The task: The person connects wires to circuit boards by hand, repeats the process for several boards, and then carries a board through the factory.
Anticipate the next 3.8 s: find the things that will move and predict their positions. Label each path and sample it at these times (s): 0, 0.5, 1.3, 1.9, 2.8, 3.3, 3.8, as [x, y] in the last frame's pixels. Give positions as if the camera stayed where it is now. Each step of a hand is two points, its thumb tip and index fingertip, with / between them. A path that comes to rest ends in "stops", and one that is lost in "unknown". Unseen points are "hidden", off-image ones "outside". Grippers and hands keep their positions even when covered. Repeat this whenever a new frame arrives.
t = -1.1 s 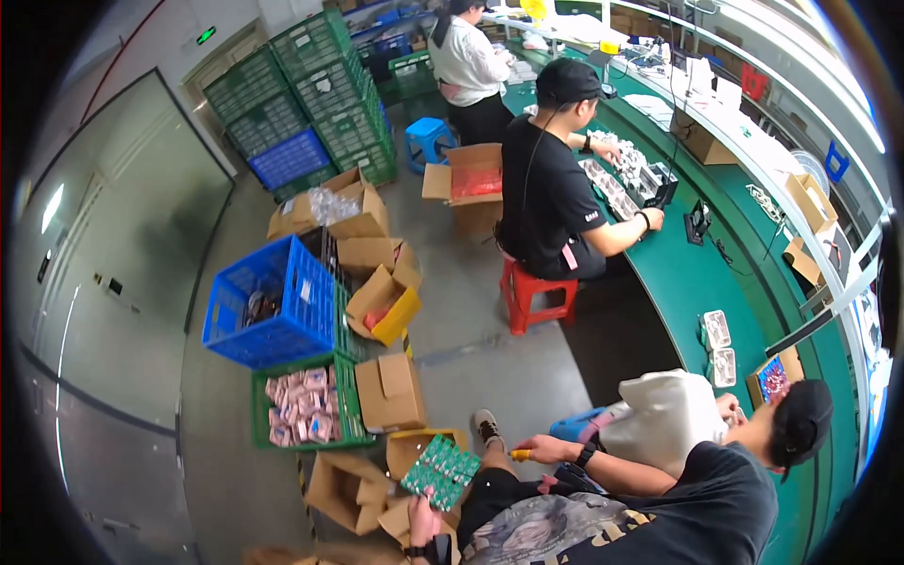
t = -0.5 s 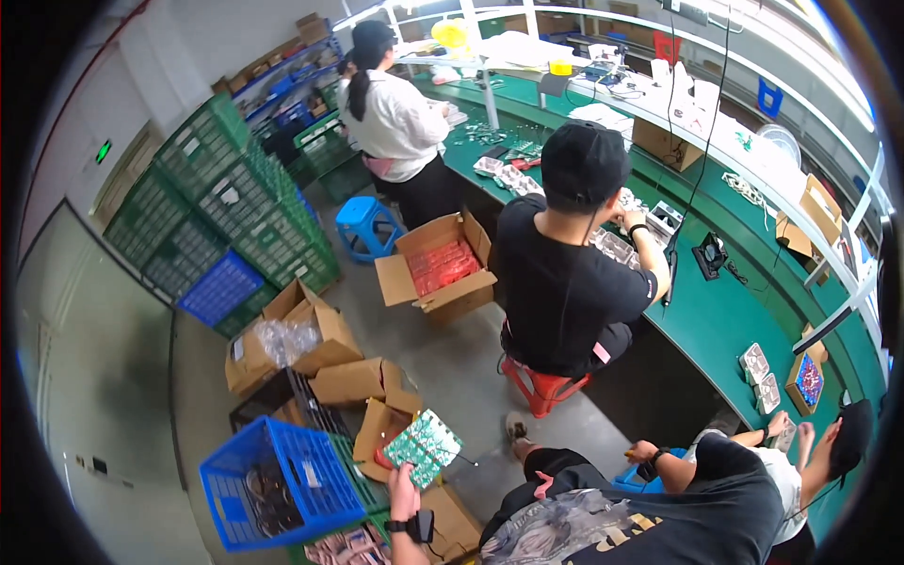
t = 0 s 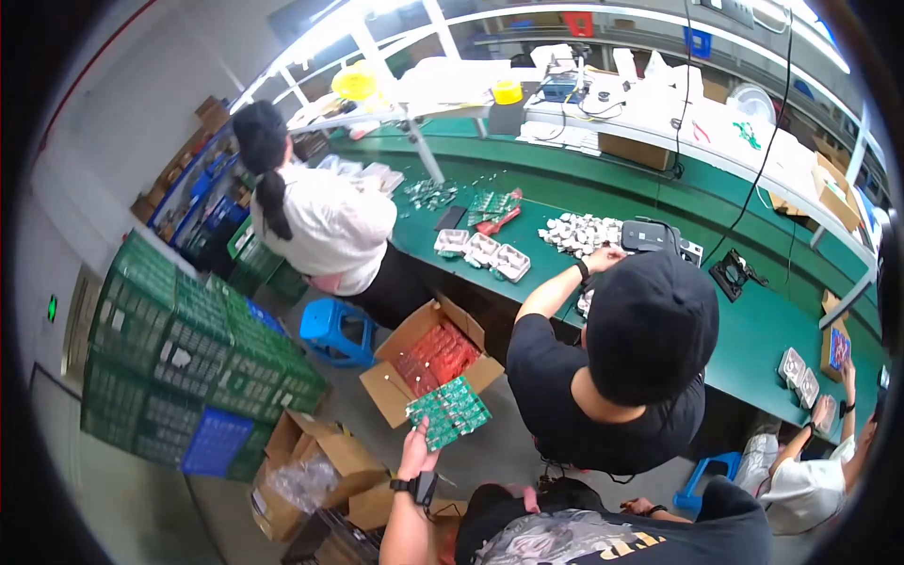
green circuit board panel: [448, 412] [480, 256] [504, 215] [506, 217] hidden hidden hidden
yellow utility knife: hidden hidden hidden [473, 541] outside outside outside
left hand: [422, 414]/[434, 409] [466, 261]/[475, 264] [506, 226]/[505, 227] [485, 306]/[486, 319] [535, 483]/[537, 478] [638, 506]/[631, 502] [712, 516]/[706, 512]
right hand: [618, 501]/[613, 504] [571, 527]/[566, 526] [474, 536]/[471, 536] [477, 545]/[477, 543] outside outside outside

